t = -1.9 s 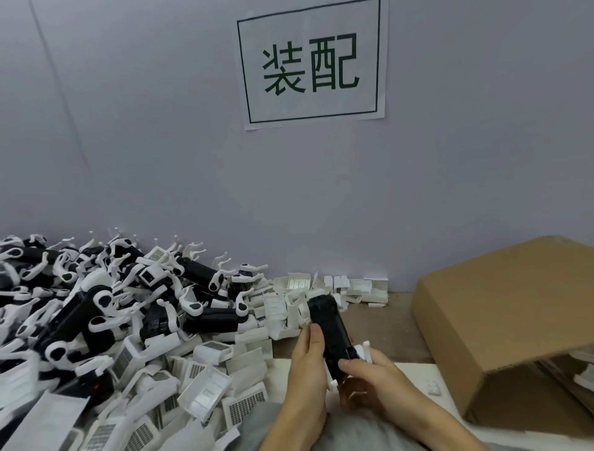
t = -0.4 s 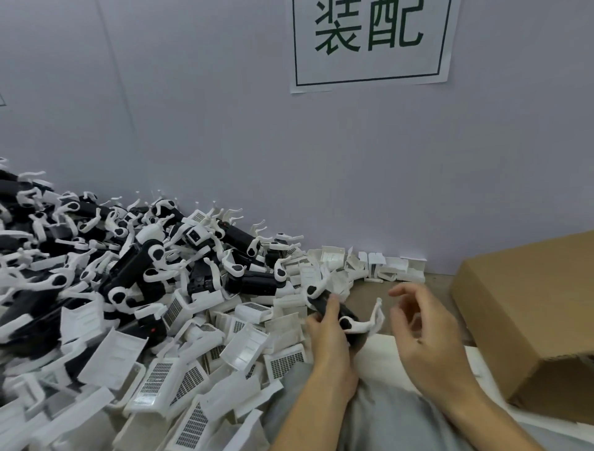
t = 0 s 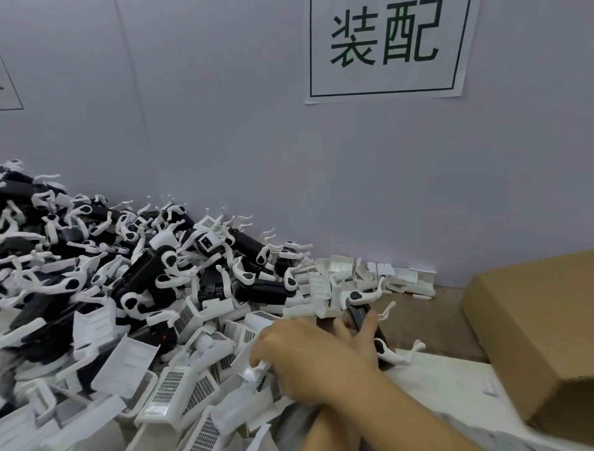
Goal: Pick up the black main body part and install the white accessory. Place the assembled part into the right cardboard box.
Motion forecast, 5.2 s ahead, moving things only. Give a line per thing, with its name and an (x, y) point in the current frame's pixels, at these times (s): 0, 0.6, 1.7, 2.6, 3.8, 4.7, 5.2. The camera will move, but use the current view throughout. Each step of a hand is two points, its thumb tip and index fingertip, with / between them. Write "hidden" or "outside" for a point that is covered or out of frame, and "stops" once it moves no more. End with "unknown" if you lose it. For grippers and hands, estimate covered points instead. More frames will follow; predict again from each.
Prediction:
black toy body with white legs: (356, 327) (369, 327) (380, 329) (400, 323) (401, 326) (382, 314) (408, 317)
white cover with grille: (252, 364) (433, 297) (417, 320) (405, 320) (397, 324) (380, 309) (404, 306)
right hand: (285, 360)/(251, 354) (435, 286)/(415, 285) (409, 322)/(410, 304) (397, 314)/(399, 311) (407, 311)/(389, 313) (395, 320)/(395, 308) (409, 315)/(404, 317)

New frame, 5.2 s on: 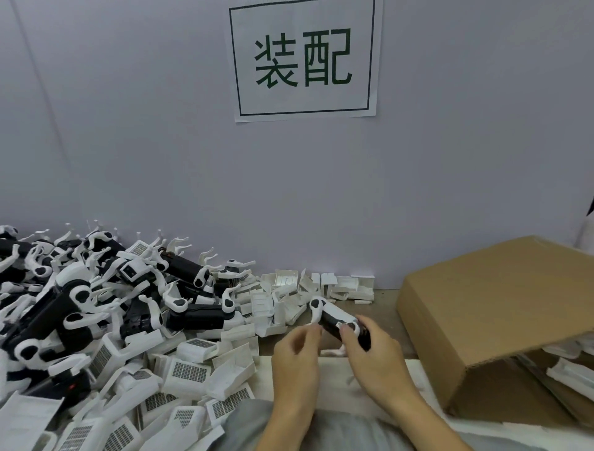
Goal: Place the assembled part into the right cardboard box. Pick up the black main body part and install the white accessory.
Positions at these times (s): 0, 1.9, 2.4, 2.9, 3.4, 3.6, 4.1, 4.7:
black toy body with white legs: (197, 319) (268, 265) (328, 319) (289, 323) (303, 321) (311, 320) (340, 328) (289, 332)
left hand: (317, 325)/(333, 331) (323, 349)/(339, 340) (346, 330)/(330, 310) (275, 315)/(288, 312) (305, 318)/(306, 308) (316, 334)/(323, 315) (336, 347)/(353, 321) (295, 312)/(296, 322)
right hand: (341, 324)/(338, 325) (293, 253)/(296, 249) (336, 308)/(323, 280) (291, 358)/(299, 320) (295, 358)/(297, 329) (316, 334)/(321, 298) (322, 316)/(339, 304) (349, 315)/(336, 308)

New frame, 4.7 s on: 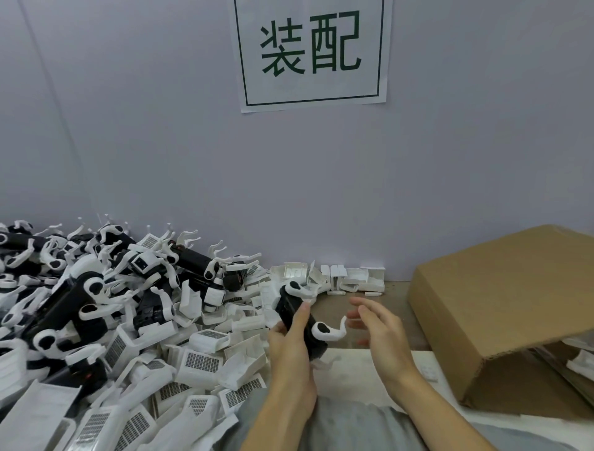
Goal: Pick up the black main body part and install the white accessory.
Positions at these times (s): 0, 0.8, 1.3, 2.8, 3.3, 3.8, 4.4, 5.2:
black toy body with white legs: (301, 323) (309, 316) (310, 317) (293, 319) (306, 323) (319, 327) (300, 329) (306, 324)
white cover with grille: (241, 367) (241, 367) (241, 367) (241, 367) (288, 328) (334, 290) (364, 341) (371, 328)
left hand: (306, 304)/(307, 314) (308, 309)/(315, 304) (307, 310)/(313, 306) (303, 315)/(295, 309) unknown
right hand: (361, 307)/(347, 299) (317, 330)/(310, 335) (323, 343)/(310, 339) (307, 309)/(293, 291) unknown

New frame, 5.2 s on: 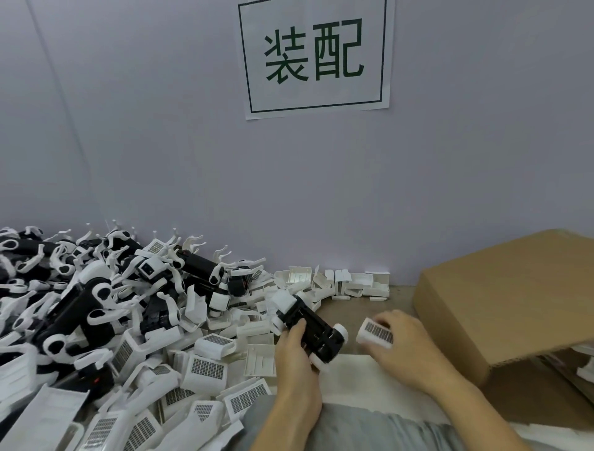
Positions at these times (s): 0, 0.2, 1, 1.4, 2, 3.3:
black toy body with white legs: (311, 329) (318, 324) (323, 327) (339, 333) (330, 329) (356, 317)
white cover with grille: (376, 334) (368, 309) (325, 328) (340, 337) (329, 322) (358, 305)
left hand: (305, 323)/(313, 319) (311, 311)/(317, 305) (324, 308)/(332, 304) (331, 318)/(344, 312) (327, 322)/(334, 316) (305, 307)/(305, 314)
right hand: (362, 340)/(367, 329) (350, 309)/(360, 297) (328, 315)/(326, 310) (337, 318)/(332, 317) (335, 319)/(324, 319) (370, 306)/(358, 323)

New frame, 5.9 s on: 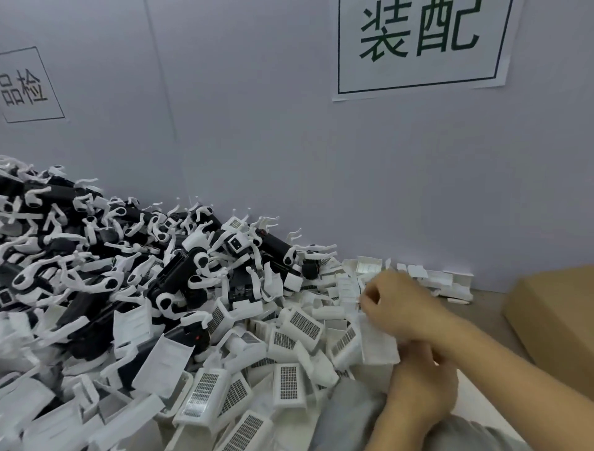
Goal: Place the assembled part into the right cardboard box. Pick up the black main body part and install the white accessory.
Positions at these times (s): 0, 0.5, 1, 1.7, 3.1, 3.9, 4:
black toy body with white legs: (311, 268) (344, 260) (385, 250) (419, 305) (418, 301) (378, 309) (385, 309)

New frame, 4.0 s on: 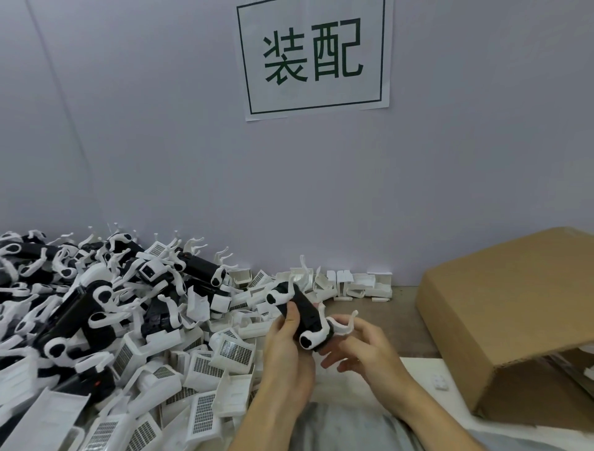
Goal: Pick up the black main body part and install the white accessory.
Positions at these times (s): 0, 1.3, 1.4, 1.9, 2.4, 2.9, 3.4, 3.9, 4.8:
black toy body with white legs: (303, 318) (317, 318) (318, 317) (317, 318) (300, 323) (282, 330) (314, 331) (326, 314) (339, 334)
white cover with grille: hidden hidden hidden hidden (329, 369) (343, 353) (381, 323) (333, 320) (340, 336)
left hand: (292, 301)/(310, 306) (304, 309)/(326, 311) (305, 310)/(326, 312) (303, 309)/(324, 310) (290, 303)/(321, 305) (286, 300)/(294, 297) (312, 312)/(314, 313) (315, 302)/(330, 305) (328, 319)/(342, 318)
right hand: (335, 341)/(320, 323) (325, 340)/(317, 320) (325, 343)/(317, 320) (331, 352)/(315, 321) (340, 348)/(321, 311) (328, 353)/(333, 343) (384, 309)/(364, 311) (319, 321)/(324, 311) (340, 311)/(330, 327)

